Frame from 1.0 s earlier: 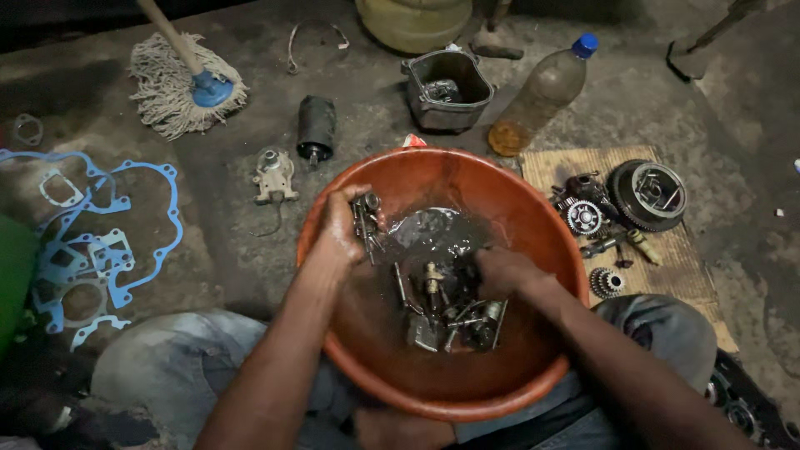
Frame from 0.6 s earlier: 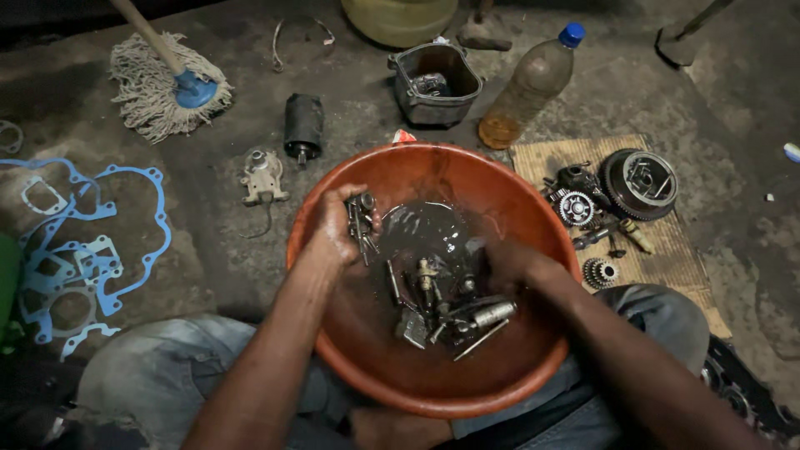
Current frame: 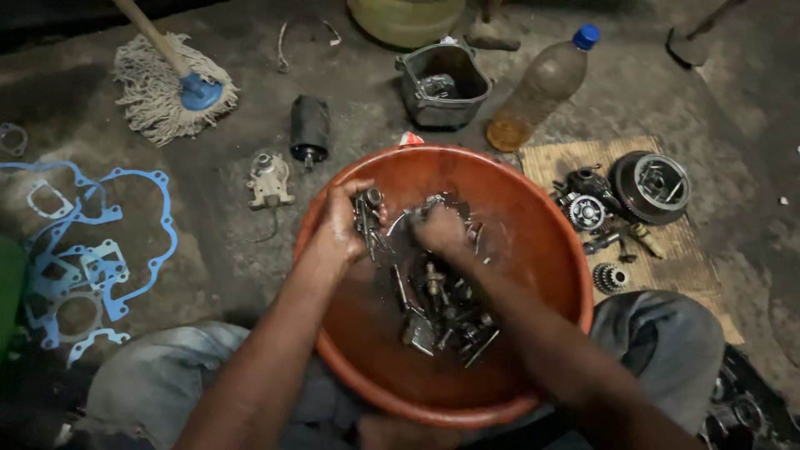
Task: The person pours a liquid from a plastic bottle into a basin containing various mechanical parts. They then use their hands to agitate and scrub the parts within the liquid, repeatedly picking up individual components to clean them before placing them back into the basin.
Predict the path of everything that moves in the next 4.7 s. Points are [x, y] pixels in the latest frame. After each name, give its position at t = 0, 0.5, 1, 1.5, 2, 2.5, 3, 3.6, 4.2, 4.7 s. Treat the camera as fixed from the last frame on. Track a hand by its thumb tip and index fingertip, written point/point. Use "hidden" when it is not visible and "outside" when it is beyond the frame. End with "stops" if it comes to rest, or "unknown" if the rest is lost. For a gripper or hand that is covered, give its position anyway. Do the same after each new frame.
handful of metal bolts and small parts: [368, 217] [384, 237] [439, 213] [446, 203] [450, 208] [439, 224] [431, 200] [378, 207] [389, 221] [462, 188]
small dark wet rag: [418, 222] [401, 204] hidden hidden hidden hidden hidden [447, 213] [407, 194] hidden
left hand: [366, 181]/[369, 197] [399, 196]/[409, 207] [437, 186]/[446, 189] [434, 168]/[449, 170] [438, 171]/[451, 182] [431, 178]/[444, 182] [420, 184]/[441, 183] [360, 184]/[384, 176] [384, 187]/[403, 181] [455, 165]/[447, 147]
right hand: [412, 217]/[425, 228] [404, 205]/[406, 206] [451, 189]/[437, 184] [458, 191]/[436, 187] [454, 190]/[436, 190] [446, 194]/[434, 202] [433, 184]/[436, 171] [441, 200]/[452, 204] [409, 192]/[404, 187] [477, 174]/[457, 160]

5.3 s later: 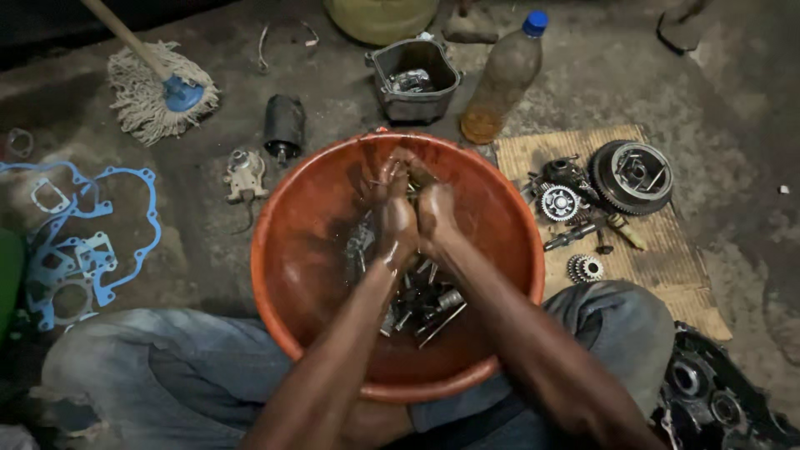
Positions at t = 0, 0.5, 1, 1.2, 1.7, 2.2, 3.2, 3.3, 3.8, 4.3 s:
handful of metal bolts and small parts: [411, 193] [419, 204] [417, 193] [405, 192] [421, 194] [406, 193] [395, 187] [403, 192] stops
left hand: [391, 159]/[397, 153] [397, 184]/[410, 165] [395, 165]/[385, 148] [404, 160]/[400, 142] [407, 166]/[422, 154] [391, 174]/[404, 158] [387, 170]/[390, 146] [384, 170]/[397, 146] [388, 174]/[396, 157] [389, 167]/[406, 153]
right hand: [417, 176]/[402, 167] [434, 184]/[414, 175] [425, 170]/[401, 159] [433, 169]/[403, 162] [430, 173]/[412, 169] [426, 184]/[414, 164] [411, 182]/[404, 158] [410, 184]/[401, 162] [404, 175]/[401, 158] [407, 170]/[403, 152]

